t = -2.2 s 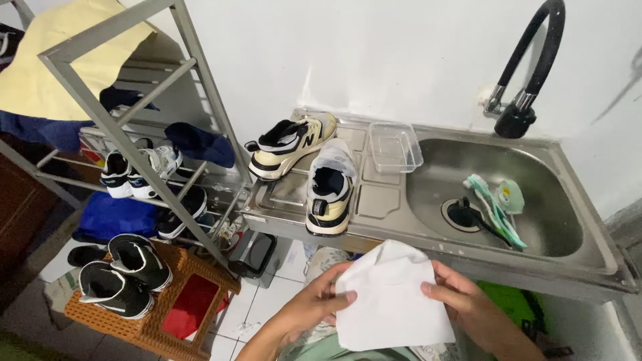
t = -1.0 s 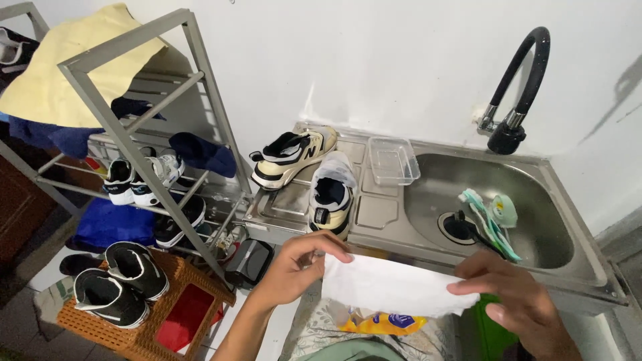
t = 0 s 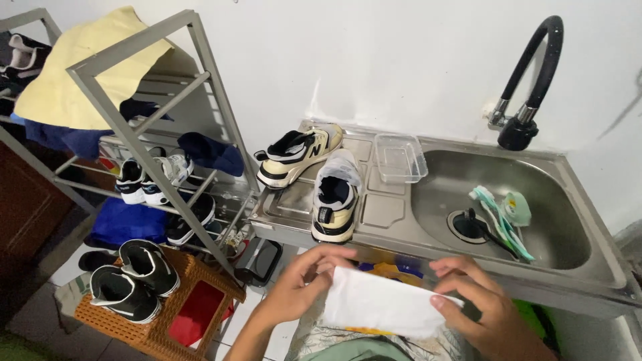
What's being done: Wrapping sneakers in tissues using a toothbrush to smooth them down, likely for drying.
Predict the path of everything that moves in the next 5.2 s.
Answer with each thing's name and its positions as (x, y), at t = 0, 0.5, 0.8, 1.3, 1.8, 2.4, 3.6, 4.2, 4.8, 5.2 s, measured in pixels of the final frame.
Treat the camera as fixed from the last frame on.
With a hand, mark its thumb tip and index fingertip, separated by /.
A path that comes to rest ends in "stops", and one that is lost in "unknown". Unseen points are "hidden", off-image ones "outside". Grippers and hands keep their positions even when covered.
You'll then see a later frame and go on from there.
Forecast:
white tissue sheet: (386, 303) (412, 312) (404, 313) (399, 310) (395, 309) (396, 310) (436, 305) (410, 246) (398, 139) (392, 141)
left hand: (333, 274)/(353, 255) (344, 222)/(313, 189) (313, 222)/(292, 177) (298, 215)/(294, 177) (339, 215)/(322, 185) (339, 192)/(324, 206) (379, 271)/(406, 279) (387, 215)/(393, 220) (382, 113)/(362, 113) (384, 117)/(381, 116)
right hand: (436, 300)/(437, 302) (441, 304)/(444, 319) (439, 312)/(445, 324) (435, 311)/(442, 323) (429, 306)/(430, 316) (426, 304)/(431, 315) (477, 269)/(472, 280) (457, 255)/(448, 245) (422, 134)/(431, 128) (405, 142)/(401, 135)

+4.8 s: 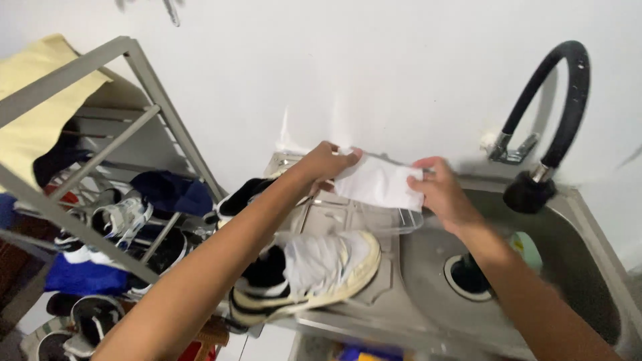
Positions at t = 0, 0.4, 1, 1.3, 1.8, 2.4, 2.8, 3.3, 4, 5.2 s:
white tissue sheet: (379, 182) (372, 183) (373, 196) (382, 197) (393, 183) (387, 136) (410, 112) (407, 137) (392, 152) (396, 149)
left hand: (358, 154)/(336, 149) (361, 159)/(359, 153) (388, 175)/(372, 173) (391, 172)/(374, 169) (379, 158)/(362, 153) (362, 138)/(364, 149) (368, 131)/(397, 154) (376, 132)/(379, 134) (400, 98)/(397, 106) (414, 92)/(418, 99)
right hand: (408, 176)/(419, 165) (389, 183)/(385, 171) (385, 191)/(385, 189) (386, 183)/(388, 187) (414, 163)/(401, 156) (403, 107)/(385, 94) (419, 87)/(403, 66) (432, 115)/(428, 93) (404, 158)/(414, 154) (431, 190)/(424, 191)

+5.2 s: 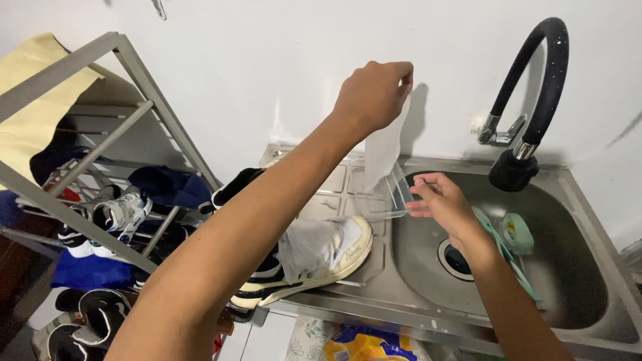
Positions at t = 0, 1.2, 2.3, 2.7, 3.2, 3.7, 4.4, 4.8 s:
white tissue sheet: (383, 142) (359, 234) (263, 347) (255, 325) (244, 322) (245, 318) (258, 312) (264, 314)
left hand: (398, 84)/(402, 92) (336, 165)/(341, 163) (245, 288)/(260, 284) (231, 274)/(243, 266) (233, 278)/(240, 267) (232, 274)/(235, 268) (246, 276)/(252, 276) (269, 267)/(256, 257)
right hand: (419, 182)/(414, 183) (404, 187)/(393, 193) (331, 261)/(329, 272) (334, 241)/(328, 249) (320, 249)/(315, 250) (326, 243)/(331, 241) (331, 260)/(332, 264) (331, 286)/(322, 256)

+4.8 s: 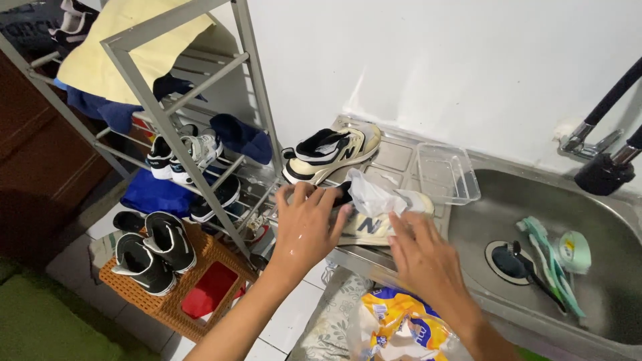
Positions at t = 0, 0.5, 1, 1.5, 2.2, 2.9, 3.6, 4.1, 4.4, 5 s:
cream and black sneaker: (367, 216) (367, 216) (364, 207) (361, 203) (359, 204) stops
white tissue sheet: (367, 227) (356, 218) stops
left hand: (349, 207)/(338, 197) (361, 204)/(346, 203) (366, 194)/(365, 190) (357, 195)/(360, 172) (356, 180)/(362, 147) (355, 175)/(360, 161) (370, 207)/(372, 176) (360, 201)/(358, 169) (347, 213)/(340, 199) (331, 210)/(322, 216)
right hand: (391, 242)/(389, 214) (389, 239)/(389, 219) (376, 208)/(377, 193) (381, 212)/(379, 197) (390, 191)/(397, 182) (374, 217)/(379, 205) (388, 220)/(391, 203) (384, 227)/(379, 211) (406, 222)/(412, 209) (423, 238)/(427, 224)

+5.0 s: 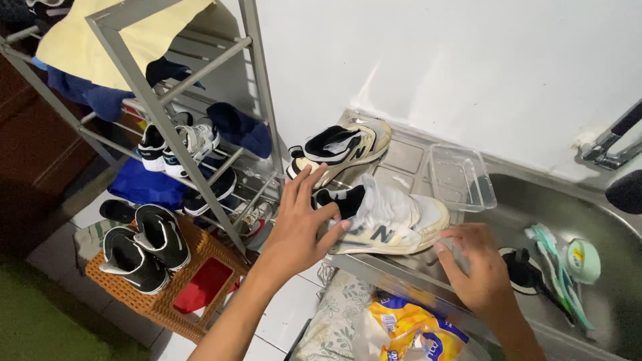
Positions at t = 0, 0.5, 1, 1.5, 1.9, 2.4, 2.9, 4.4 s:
yellow and blue tissue pack: (411, 332) (411, 332) (411, 332) (411, 332) (418, 360) outside outside outside
left hand: (349, 223)/(336, 228) (343, 244)/(321, 193) (362, 256)/(333, 218) (369, 303)/(352, 266) outside/(420, 344) outside/(417, 355) (439, 360)/outside (401, 360)/(409, 355)
right hand: (439, 252)/(444, 237) (425, 260)/(428, 247) (424, 255)/(423, 240) (455, 358)/(453, 351) outside outside/(422, 354) outside/(473, 343) outside

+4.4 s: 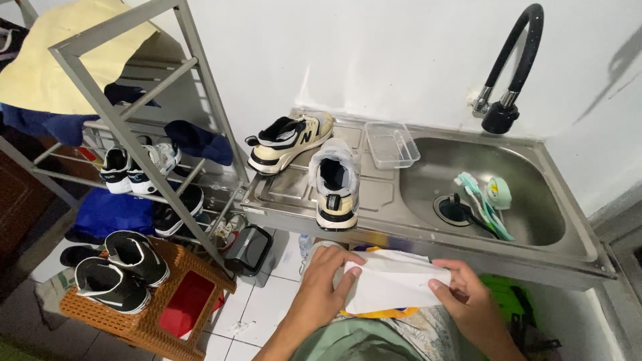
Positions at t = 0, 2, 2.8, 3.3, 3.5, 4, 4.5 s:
white tissue sheet: (393, 282) (411, 239) (386, 121) (382, 123) (382, 126) (379, 133) (390, 132)
left hand: (356, 270)/(362, 266) (397, 202)/(401, 210) (369, 100)/(362, 95) (370, 108)/(381, 108) (373, 109)/(381, 110) (374, 118)/(376, 121) (380, 113)/(371, 109)
right hand: (434, 281)/(431, 268) (451, 240)/(428, 226) (405, 130)/(408, 121) (391, 128)/(386, 124) (393, 129)/(388, 126) (390, 136)/(383, 131) (407, 127)/(402, 117)

